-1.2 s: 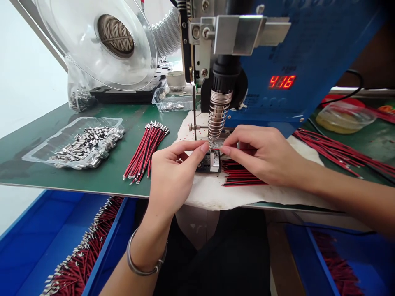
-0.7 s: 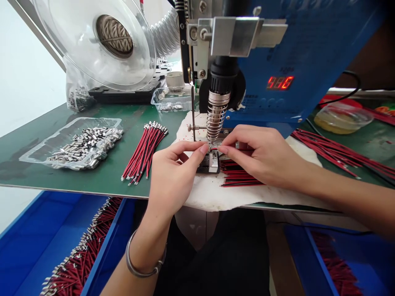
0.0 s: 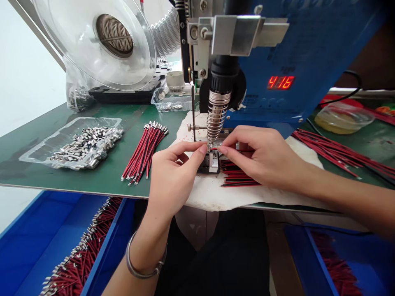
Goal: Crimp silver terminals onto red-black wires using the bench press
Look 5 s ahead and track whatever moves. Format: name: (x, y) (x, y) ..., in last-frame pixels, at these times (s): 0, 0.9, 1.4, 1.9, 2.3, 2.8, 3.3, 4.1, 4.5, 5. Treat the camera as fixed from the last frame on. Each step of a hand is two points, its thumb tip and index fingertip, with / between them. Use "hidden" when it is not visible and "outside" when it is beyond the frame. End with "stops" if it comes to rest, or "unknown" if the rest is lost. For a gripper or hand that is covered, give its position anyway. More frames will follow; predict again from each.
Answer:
left hand: (210, 146)/(207, 148) (209, 147)/(207, 146) (208, 146)/(206, 147) (209, 148)/(206, 148) (208, 149)/(205, 148) (210, 147)/(206, 151) (208, 147)/(205, 150) (204, 144)/(200, 150) (204, 145)/(200, 150) (199, 144)/(198, 151)
right hand: (221, 150)/(224, 155) (221, 151)/(223, 155) (221, 151)/(223, 154) (221, 151)/(223, 154) (223, 153)/(221, 155) (225, 152)/(221, 155) stops

